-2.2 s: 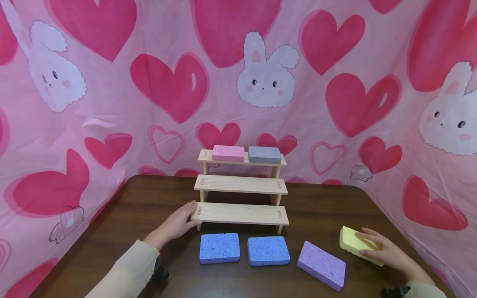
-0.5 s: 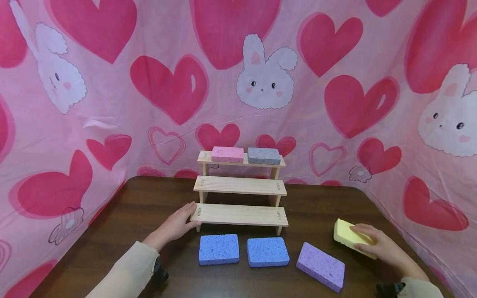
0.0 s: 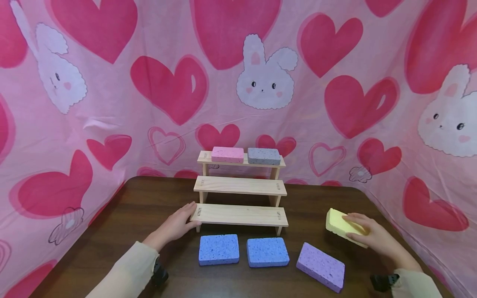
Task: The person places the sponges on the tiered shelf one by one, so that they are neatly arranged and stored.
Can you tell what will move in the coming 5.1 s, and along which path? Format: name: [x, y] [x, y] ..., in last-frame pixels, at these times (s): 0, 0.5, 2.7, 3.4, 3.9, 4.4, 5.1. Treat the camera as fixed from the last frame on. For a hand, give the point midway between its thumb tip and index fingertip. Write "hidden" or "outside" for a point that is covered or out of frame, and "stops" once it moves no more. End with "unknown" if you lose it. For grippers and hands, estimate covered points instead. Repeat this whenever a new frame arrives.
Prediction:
yellow sponge: [346, 227] [336, 215] [282, 185] [267, 181] [258, 178] [247, 177] [231, 181]
right hand: [348, 229] [338, 217] [282, 188] [267, 183] [257, 180] [244, 180] [229, 183]

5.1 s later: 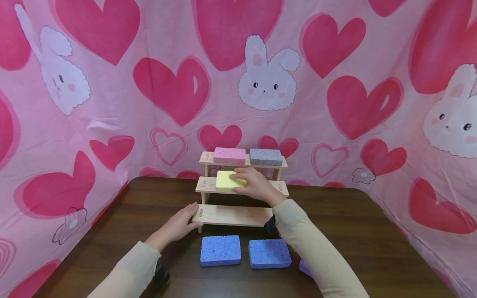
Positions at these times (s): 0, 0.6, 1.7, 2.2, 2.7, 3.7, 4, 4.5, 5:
right hand: [230, 184] [224, 185] [223, 184] [225, 184] [232, 185] [254, 195] [261, 199] [276, 209] [288, 214]

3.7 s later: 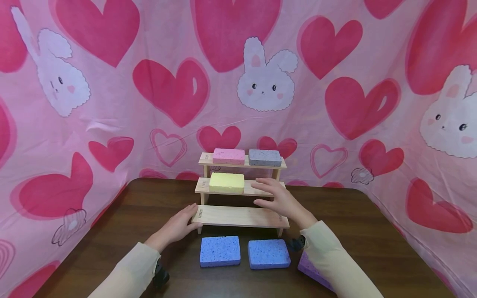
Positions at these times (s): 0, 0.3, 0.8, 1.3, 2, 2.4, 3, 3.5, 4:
purple sponge: [315, 272] [315, 272] [315, 272] [315, 272] [315, 272] [315, 272] [315, 272] [322, 270] [322, 266]
right hand: [253, 196] [260, 200] [275, 209] [287, 214] [301, 231] [310, 244] [316, 262] [319, 268] [318, 264]

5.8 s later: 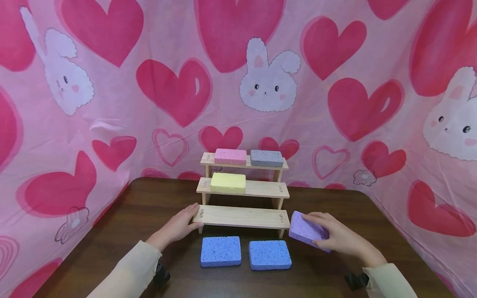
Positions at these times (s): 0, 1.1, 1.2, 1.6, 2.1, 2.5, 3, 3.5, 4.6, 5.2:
purple sponge: [310, 230] [288, 204] [285, 203] [280, 196] [275, 192] [269, 191] [267, 190] [267, 188] stops
right hand: [308, 232] [286, 206] [284, 204] [280, 197] [273, 194] [267, 192] stops

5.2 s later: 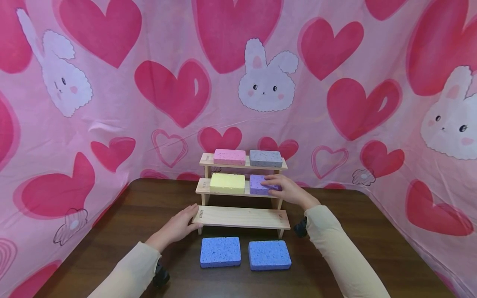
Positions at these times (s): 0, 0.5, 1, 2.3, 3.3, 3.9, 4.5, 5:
right hand: [264, 190] [268, 190] [271, 196] [273, 239] [274, 261] [272, 264] [273, 262] [273, 257]

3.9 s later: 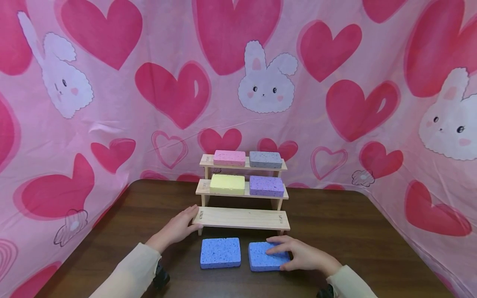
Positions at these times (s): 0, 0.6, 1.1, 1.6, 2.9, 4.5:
blue sponge: [269, 256] [270, 255] [271, 251] [267, 246] [247, 225] [227, 221]
right hand: [272, 265] [273, 262] [273, 258] [270, 253] [249, 231] [228, 225]

